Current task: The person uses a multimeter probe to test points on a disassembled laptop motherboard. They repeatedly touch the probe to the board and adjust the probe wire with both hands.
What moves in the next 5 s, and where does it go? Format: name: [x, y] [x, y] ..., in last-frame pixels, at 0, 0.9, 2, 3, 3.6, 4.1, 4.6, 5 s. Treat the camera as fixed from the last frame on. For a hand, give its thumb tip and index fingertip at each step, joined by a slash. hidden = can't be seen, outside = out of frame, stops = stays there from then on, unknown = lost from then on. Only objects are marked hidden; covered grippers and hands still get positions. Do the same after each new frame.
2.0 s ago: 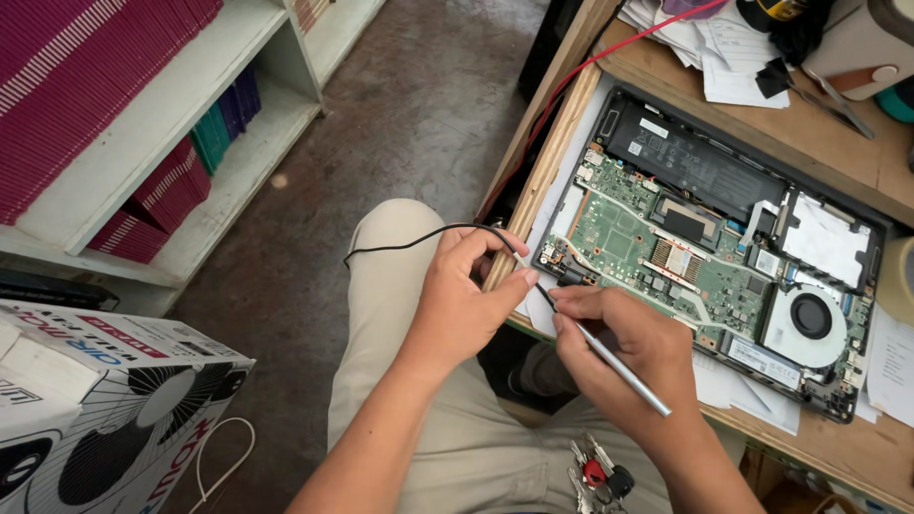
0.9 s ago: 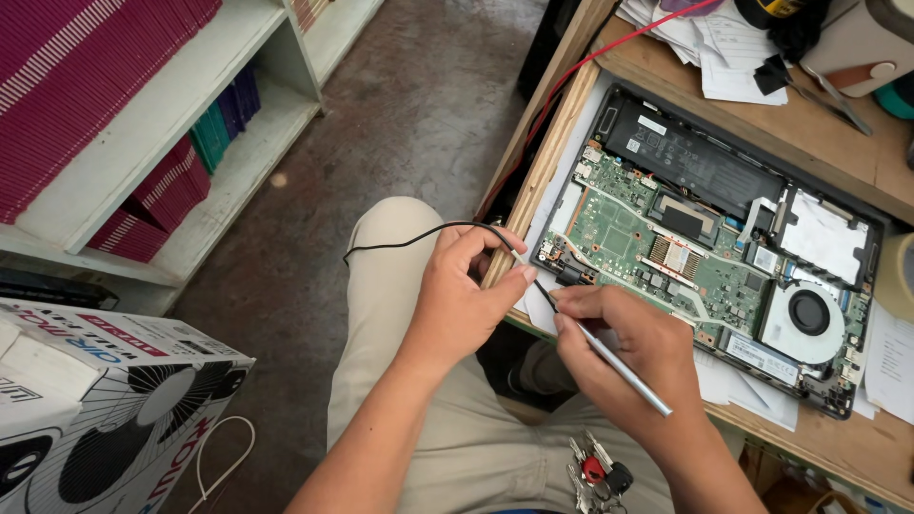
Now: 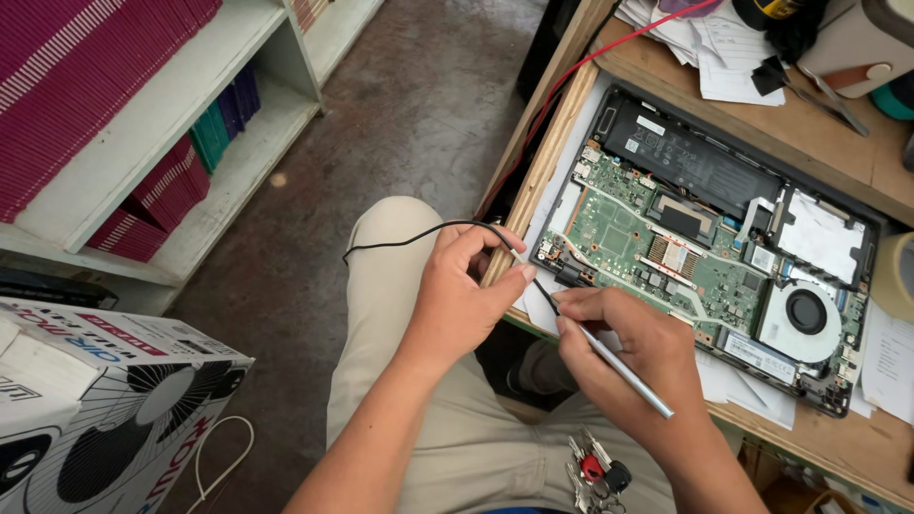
silver craft knife: [624, 371] [627, 377] [628, 383] [631, 390] [632, 393] [630, 399] stops
right hand: [564, 325]/[568, 323] [571, 331]/[571, 329] [573, 336]/[574, 334] [575, 341]/[575, 337] [575, 343]/[576, 341] stops

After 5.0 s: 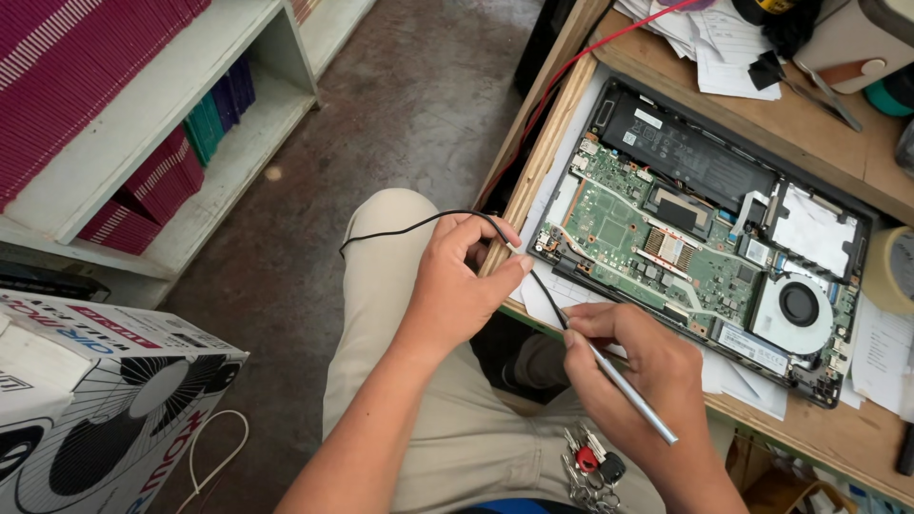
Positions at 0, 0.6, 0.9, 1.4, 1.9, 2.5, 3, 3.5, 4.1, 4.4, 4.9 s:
black wire with white tape band: [508, 244] [509, 243] [509, 243] [508, 244] [509, 244] [523, 285] [573, 299] [616, 376] [629, 390] [624, 392] [636, 414]
silver craft knife: [628, 391] [631, 396] [631, 398] [634, 401] [637, 400] outside outside stops
left hand: [523, 261]/[518, 247] [523, 260]/[517, 248] [524, 260]/[518, 247] [522, 260]/[518, 249] [524, 261]/[516, 241] [539, 298]/[518, 283] [597, 322]/[584, 308] [646, 415]/[636, 395] [663, 449]/[641, 466] [662, 452]/[636, 472] [671, 480]/[667, 511]
right hand: [573, 339]/[574, 337] [577, 341]/[577, 341] [576, 344]/[576, 340] [579, 347]/[577, 346] [578, 348]/[578, 345] outside [907, 402]/[910, 374] [611, 465]/[622, 482] [636, 468]/[638, 496] [628, 468]/[634, 493] [652, 495]/[644, 511]

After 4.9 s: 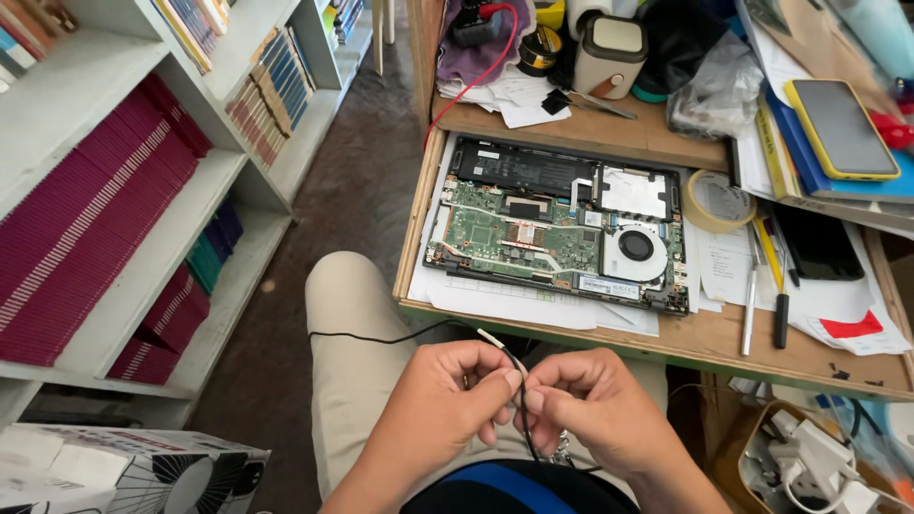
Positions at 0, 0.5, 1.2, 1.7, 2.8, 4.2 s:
black wire with white tape band: [491, 340] [490, 339] [492, 340] [495, 340] [487, 342] [472, 341]
left hand: [519, 374]/[519, 395] [515, 379]/[521, 397] [524, 370]/[520, 392] [525, 362]/[524, 369] [519, 361]/[519, 373] [515, 379]/[519, 388]

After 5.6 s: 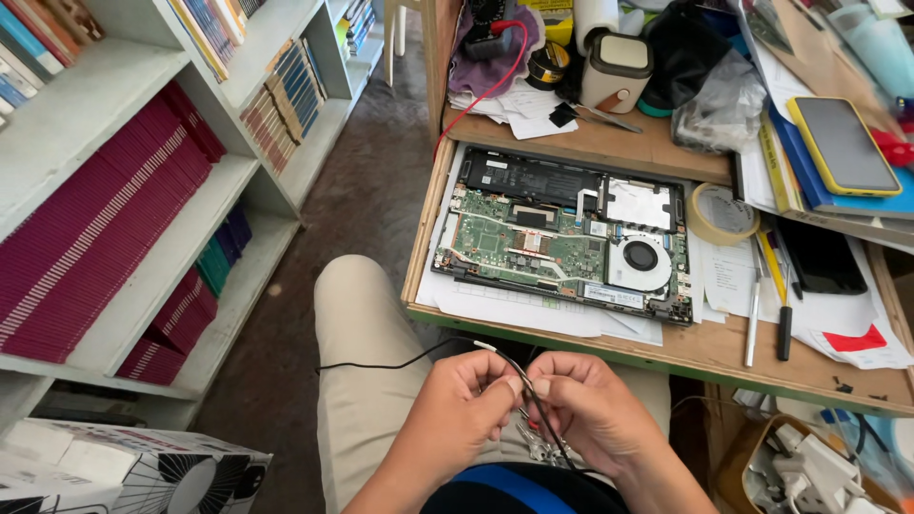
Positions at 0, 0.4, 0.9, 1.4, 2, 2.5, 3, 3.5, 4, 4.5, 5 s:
black wire with white tape band: [486, 346] [479, 342] [494, 355] [500, 361] [490, 335] [499, 347] [513, 333] [497, 334] [498, 334] stops
left hand: [518, 382]/[519, 396] [509, 380]/[509, 391] [517, 399]/[510, 411] [523, 406]/[525, 422] [522, 372]/[520, 384] [520, 395]/[520, 407] [536, 372]/[534, 381] [531, 374]/[535, 383] [537, 377]/[537, 386] [536, 380]/[538, 392] [536, 380]/[533, 394]
right hand: [533, 385]/[530, 393] [534, 377]/[524, 382] [541, 402]/[533, 402] [543, 401]/[547, 411] [537, 369]/[533, 377] [545, 391]/[540, 404] [556, 365]/[557, 378] [547, 374]/[540, 380] [547, 370]/[544, 378] [555, 380]/[550, 388] [546, 374]/[544, 382]

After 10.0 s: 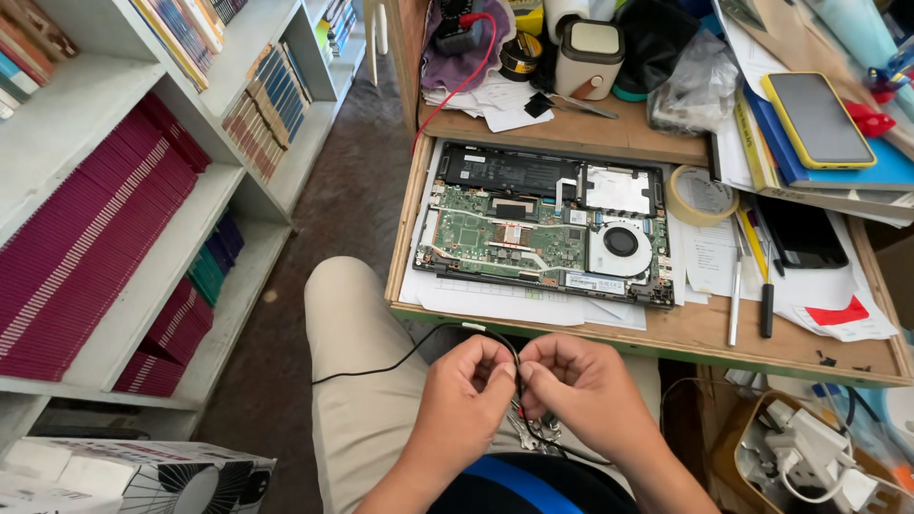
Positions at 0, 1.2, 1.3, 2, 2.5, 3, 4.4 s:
black wire with white tape band: [474, 327] [475, 331] [477, 331] [477, 334] [480, 336] [483, 333] [491, 341]
right hand: [524, 369]/[519, 371] [530, 370]/[525, 378] [530, 370]/[524, 379] [523, 375]/[527, 387] [534, 376]/[526, 382] [546, 370]/[537, 374] [540, 383]/[539, 393]

